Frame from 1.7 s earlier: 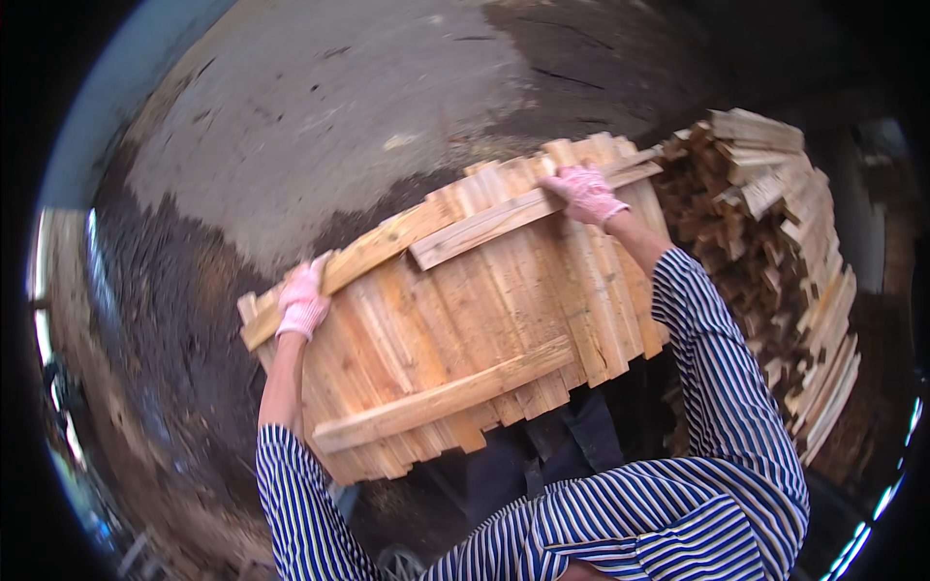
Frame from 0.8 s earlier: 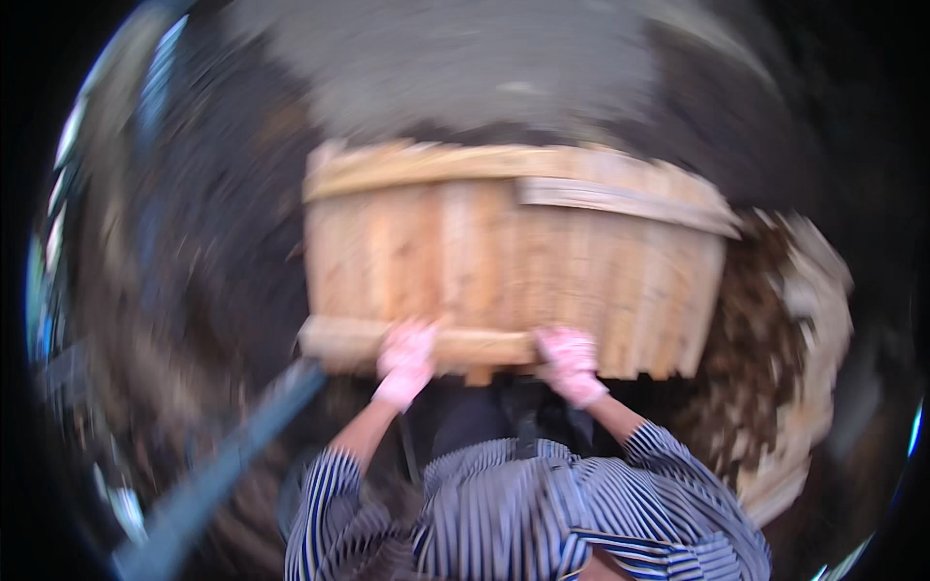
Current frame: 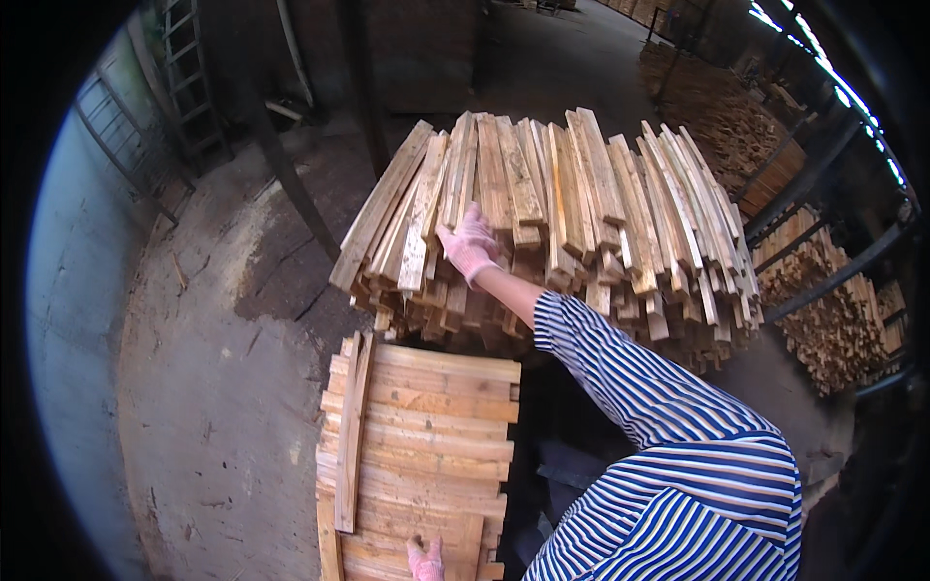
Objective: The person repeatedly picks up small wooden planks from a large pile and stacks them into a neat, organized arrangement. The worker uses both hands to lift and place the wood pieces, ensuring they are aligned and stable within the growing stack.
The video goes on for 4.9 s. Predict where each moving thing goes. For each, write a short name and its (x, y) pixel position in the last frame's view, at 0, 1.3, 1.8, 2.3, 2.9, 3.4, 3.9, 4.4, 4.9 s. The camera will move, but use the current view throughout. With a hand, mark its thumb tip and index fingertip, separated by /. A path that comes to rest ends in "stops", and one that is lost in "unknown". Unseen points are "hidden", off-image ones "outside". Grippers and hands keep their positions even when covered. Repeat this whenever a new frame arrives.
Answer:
light tan wooden plank: (471, 549) (471, 549) outside (457, 576) (453, 553) stops
pair of pale wooden slats: (459, 182) (502, 502) (503, 506) (484, 481) (546, 460) (675, 281) stops
small bundle of wooden planks: hidden hidden hidden hidden hidden (714, 229) (702, 211) (686, 199) (658, 196)
left hand: (439, 539)/(417, 536) (490, 451)/(501, 432) outside outside/(440, 579) (469, 573)/(429, 567) (640, 331)/(620, 307) (689, 217)/(662, 217) (667, 206)/(664, 212) (671, 235)/(642, 223)
right hand: (441, 231)/(477, 206) (578, 493)/(544, 447) (529, 445)/(503, 451) (500, 445)/(486, 455) (522, 467)/(500, 446) (705, 255)/(730, 247) (692, 252)/(713, 228) (702, 245)/(722, 225) (661, 221)/(654, 214)

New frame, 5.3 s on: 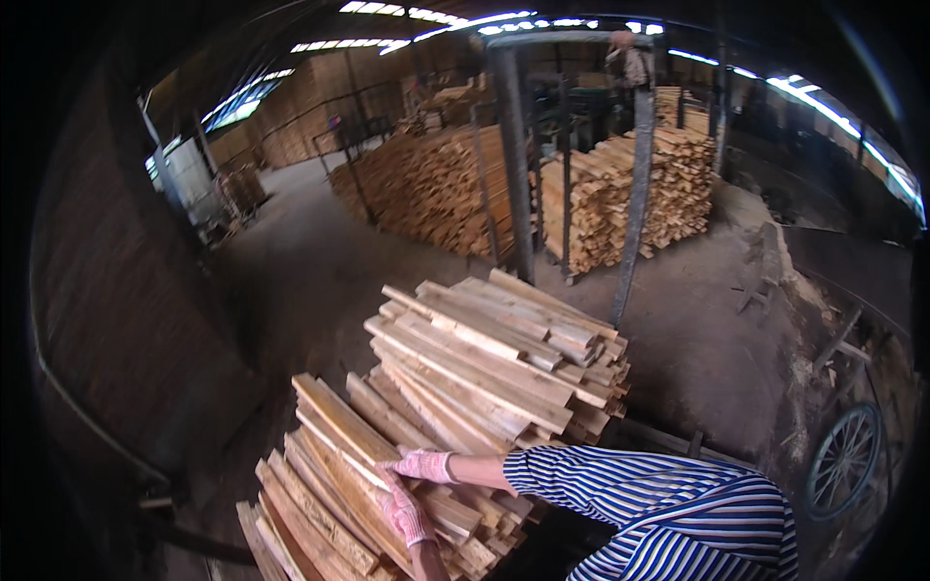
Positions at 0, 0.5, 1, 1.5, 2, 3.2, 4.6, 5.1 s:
small bundle of wooden planks: (381, 453) (394, 444) (441, 488) (488, 552) hidden hidden hidden hidden
left hand: (374, 481)/(375, 485) (378, 458)/(379, 473) (431, 524)/(429, 512) outside/(490, 568) unknown
right hand: (371, 473)/(387, 454) (387, 443)/(388, 457) (441, 499)/(431, 513) (490, 546)/(482, 554) outside unknown

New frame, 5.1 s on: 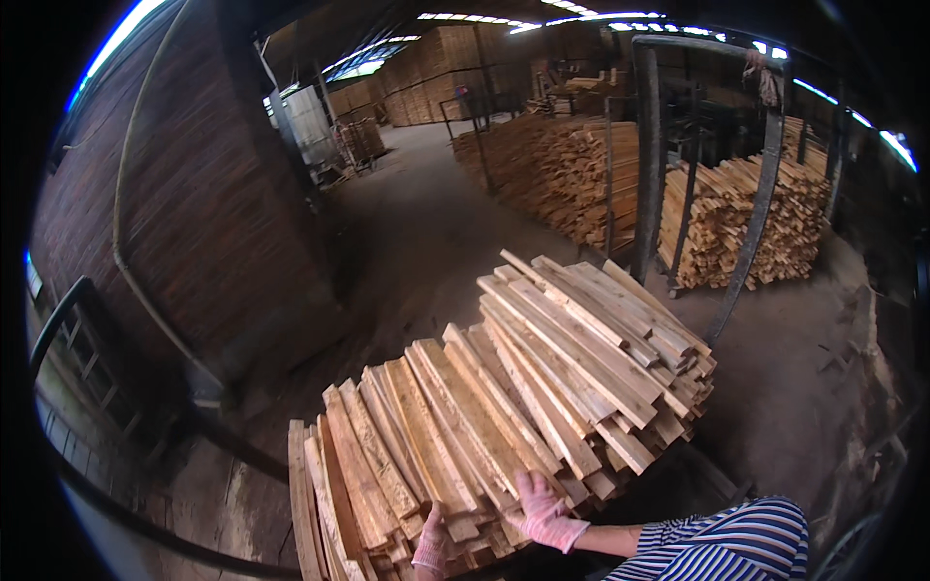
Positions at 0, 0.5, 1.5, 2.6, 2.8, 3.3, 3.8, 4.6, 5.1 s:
bundle of narrow wooden planks: (465, 428) (451, 431) (460, 461) (507, 544) (521, 553) outside outside outside outside
left hand: (435, 502)/(462, 504) (450, 483)/(471, 485) (433, 532)/(470, 522) outside outside outside outside outside (398, 551)/(395, 544)
right hand: (505, 517)/(513, 471) (529, 477)/(506, 432) (500, 548)/(520, 505) (534, 542)/(519, 539) (550, 563)/(540, 556) outside outside outside (417, 522)/(444, 475)

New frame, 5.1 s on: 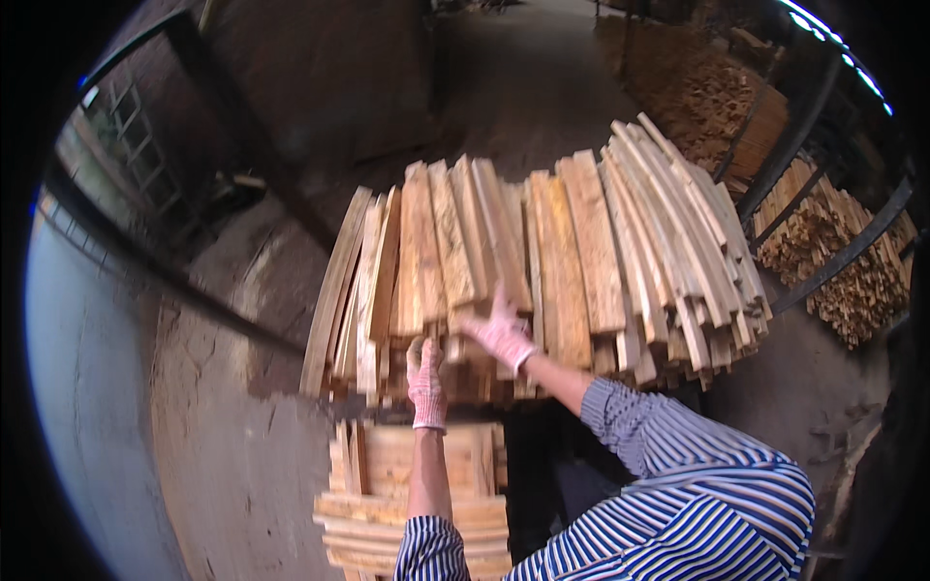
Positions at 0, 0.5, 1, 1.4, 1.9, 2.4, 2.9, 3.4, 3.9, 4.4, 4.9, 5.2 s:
bundle of rough wooden planks: (458, 247) (476, 220) (498, 215) (477, 213) (488, 341) (489, 348) (434, 470) outside outside outside (433, 568) outside
left hand: (426, 348)/(422, 341) (444, 280)/(450, 289) (505, 236)/(522, 253) (462, 249)/(486, 252) (494, 417)/(504, 415) (470, 364)/(483, 358) (446, 551)/(414, 515) outside outside outside outside (358, 466)/(342, 458)
right hand: (462, 320)/(507, 282) (536, 269)/(489, 267) (539, 217)/(555, 228) (498, 219)/(518, 211) (559, 349)/(538, 347) (537, 357)/(522, 351) (503, 515)/(466, 478) outside outside outside outside/(432, 548) (429, 378)/(451, 334)

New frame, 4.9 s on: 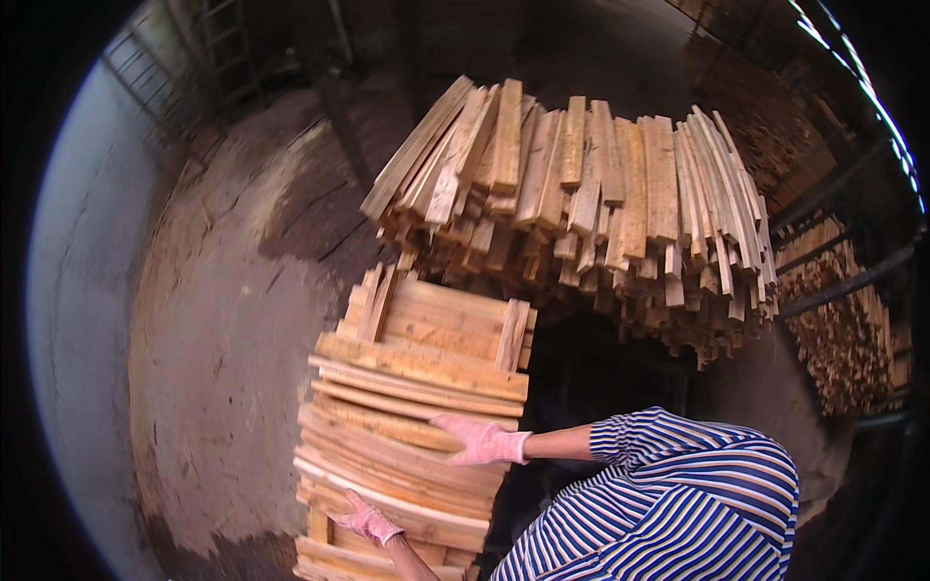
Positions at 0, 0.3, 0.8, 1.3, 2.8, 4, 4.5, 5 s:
small bundle of wooden planks: (371, 564) (371, 564) (371, 564) (371, 564) (371, 564) outside outside (378, 549)
bundle of rough wooden planks: (400, 472) (390, 491) stops
small bundle of wooden planks: (480, 153) (480, 153) (485, 151) (514, 145) (362, 376) (371, 474) (372, 492) (372, 492)
orange-brown wooden plank: hidden hidden hidden hidden hidden (377, 579) outside outside
left hand: (349, 510)/(338, 527) (391, 298)/(369, 294) (464, 173)/(447, 192) (511, 159)/(490, 169) (431, 415)/(404, 401) outside (377, 580)/outside (372, 562)/(368, 554)
right hand: (442, 470)/(427, 425) (496, 231)/(522, 207) (478, 179)/(502, 188) (522, 162)/(512, 177) (428, 419)/(396, 385) (382, 516)/(359, 492) (376, 566)/(374, 544) (381, 578)/(360, 550)

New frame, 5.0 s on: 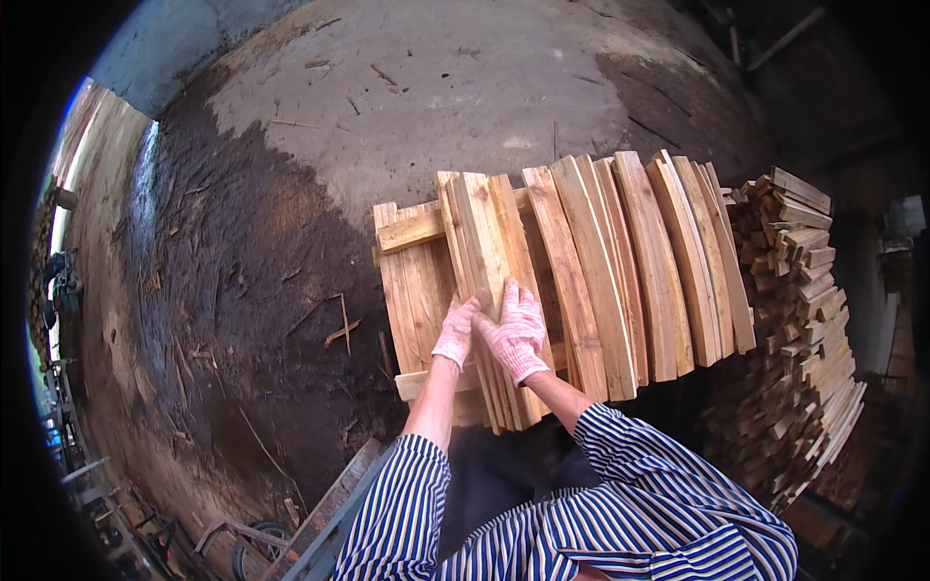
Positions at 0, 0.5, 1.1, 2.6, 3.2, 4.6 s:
small bundle of wooden planks: (490, 298) (405, 329) (418, 310) (429, 313) (427, 313) (455, 307)
orange-brown wooden plank: (520, 283) (484, 291) (484, 291) (484, 291) (484, 291) hidden
knotty pale wooden plank: hidden (447, 305) (467, 297) (430, 310) (430, 310) (445, 313)
reddish wooden plank: (567, 279) (567, 279) (567, 279) (560, 281) (512, 289) (507, 295)
left hand: (476, 300)/(465, 290) (422, 313)/(401, 307) (437, 299)/(396, 293) (403, 310)/(379, 286) (401, 310)/(379, 284) (441, 294)/(436, 293)
right hand: (480, 320)/(510, 279) (451, 325)/(468, 276) (454, 319)/(471, 273) (553, 302)/(562, 250) (488, 300)/(504, 264) (493, 299)/(523, 270)

